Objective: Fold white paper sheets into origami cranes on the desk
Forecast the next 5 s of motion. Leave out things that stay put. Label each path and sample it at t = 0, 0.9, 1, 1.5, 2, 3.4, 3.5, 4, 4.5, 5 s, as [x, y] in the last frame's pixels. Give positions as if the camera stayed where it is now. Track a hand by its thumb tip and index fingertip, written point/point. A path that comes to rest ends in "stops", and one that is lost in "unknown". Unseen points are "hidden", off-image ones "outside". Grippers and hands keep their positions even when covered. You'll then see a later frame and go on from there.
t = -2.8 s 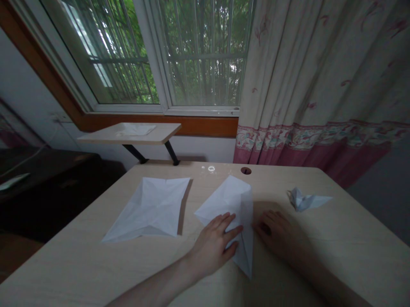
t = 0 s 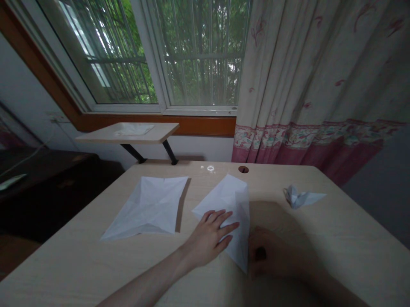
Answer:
left hand: [230, 237]/[240, 226] [225, 236]/[237, 232] [226, 238]/[238, 233] [237, 253]/[244, 238] [240, 284]/[246, 243] [219, 227]/[230, 223] [227, 234]/[235, 230] [232, 238]/[241, 229] [223, 229]/[238, 221] [225, 235]/[238, 226]
right hand: [248, 273]/[253, 264] [250, 227]/[246, 229] [252, 227]/[246, 227] [260, 225]/[247, 222] [260, 227]/[246, 220] [253, 224]/[247, 228] [254, 223]/[247, 227] [253, 227]/[246, 230] [252, 221]/[248, 225] [252, 223]/[247, 226]

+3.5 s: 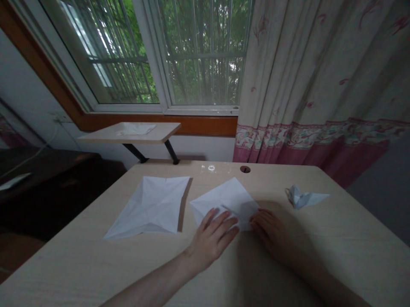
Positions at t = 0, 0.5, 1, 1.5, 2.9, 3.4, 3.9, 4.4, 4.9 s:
white origami paper being folded: [229, 204] [229, 205] [229, 204] [229, 203] [245, 213] [253, 216] stops
left hand: [229, 234]/[237, 230] [234, 238]/[243, 229] [225, 229]/[240, 221] [227, 235]/[240, 226] [228, 234]/[238, 228] [231, 244]/[244, 241] [230, 238]/[238, 233] [230, 235]/[237, 231] [231, 223]/[232, 224]
right hand: [256, 224]/[249, 227] [255, 227]/[248, 230] [254, 221]/[250, 225] [254, 223]/[249, 226] [254, 229]/[248, 232] [254, 227]/[253, 232] [251, 224]/[256, 235] [251, 224]/[254, 232] [251, 223]/[253, 234]

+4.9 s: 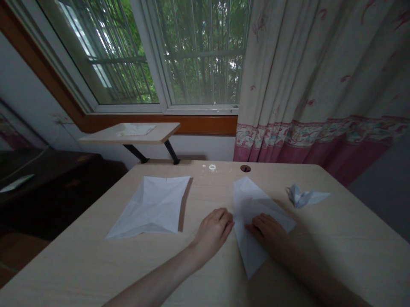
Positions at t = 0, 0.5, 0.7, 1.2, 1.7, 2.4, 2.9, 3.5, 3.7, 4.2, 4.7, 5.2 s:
white origami paper being folded: [255, 216] [256, 216] [255, 216] [255, 216] [255, 216] [255, 216] [255, 215] [254, 215] [254, 215] [250, 213] [248, 214] [243, 210]
left hand: [232, 222]/[232, 223] [232, 227]/[231, 226] [233, 231]/[230, 228] [235, 250]/[233, 232] [240, 265]/[233, 238] [247, 284]/[238, 246] [238, 245]/[241, 233] [233, 238]/[240, 227] [232, 234]/[238, 216] [231, 230]/[232, 226] [244, 261]/[251, 251] [241, 242]/[241, 231]
right hand: [252, 222]/[253, 233] [252, 223]/[252, 232] [251, 224]/[252, 232] [252, 224]/[252, 232] [251, 224]/[254, 233] [253, 224]/[254, 233] [252, 224]/[254, 233] [256, 226]/[247, 225] [257, 228]/[243, 222] [254, 230]/[242, 226] [260, 226]/[247, 220] [258, 227]/[243, 219]

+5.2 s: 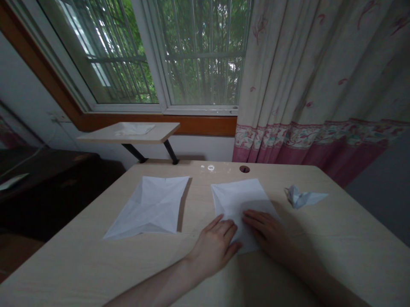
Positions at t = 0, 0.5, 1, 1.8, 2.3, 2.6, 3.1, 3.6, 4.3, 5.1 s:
white origami paper being folded: [242, 211] [240, 208] [236, 206] [233, 202] [234, 202] [235, 203] [236, 203] [235, 207] [233, 210] [231, 213]
left hand: [240, 242]/[240, 232] [241, 246]/[233, 220] [238, 241]/[232, 219] [216, 229]/[228, 219] [213, 228]/[224, 217] [213, 227]/[223, 219] [225, 221]/[228, 215] [231, 233]/[234, 223] [223, 229]/[233, 216] [231, 235]/[237, 230]
right hand: [256, 228]/[242, 220] [248, 232]/[239, 219] [247, 241]/[240, 219] [257, 233]/[242, 223] [258, 212]/[259, 217] [262, 209]/[260, 215] [262, 213]/[265, 203] [256, 219]/[249, 211] [251, 223]/[247, 210] [253, 222]/[245, 209]

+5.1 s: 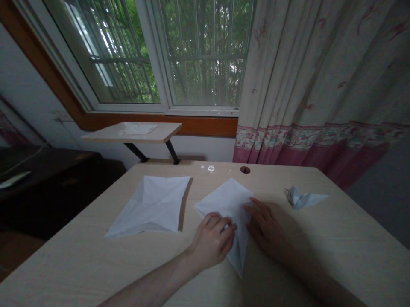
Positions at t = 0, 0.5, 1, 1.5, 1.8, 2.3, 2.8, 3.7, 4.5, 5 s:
right hand: [254, 222]/[246, 209] [253, 221]/[246, 209] [256, 220]/[250, 212] [255, 219]/[255, 224] [256, 218]/[255, 224] [257, 218]/[255, 225] [255, 221]/[254, 227] [252, 239]/[256, 246] [254, 261]/[256, 265] [253, 270]/[257, 273]

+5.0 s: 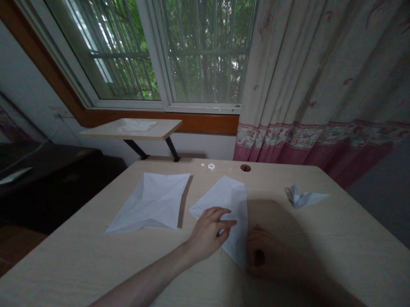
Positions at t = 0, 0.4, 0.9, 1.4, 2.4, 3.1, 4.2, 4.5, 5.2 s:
left hand: [226, 229]/[239, 224] [226, 229]/[238, 224] [226, 232]/[238, 225] [227, 229]/[236, 223] [241, 251]/[245, 237] [240, 258]/[240, 228] [216, 209]/[217, 212] [215, 212]/[218, 206] [233, 238]/[239, 233]
right hand: [252, 268]/[256, 271] [246, 254]/[250, 259] [255, 223]/[250, 226] [254, 224]/[249, 226] [265, 218]/[251, 212] [259, 221]/[249, 212] [256, 220]/[253, 226] [254, 220]/[253, 227] [254, 220]/[250, 222]

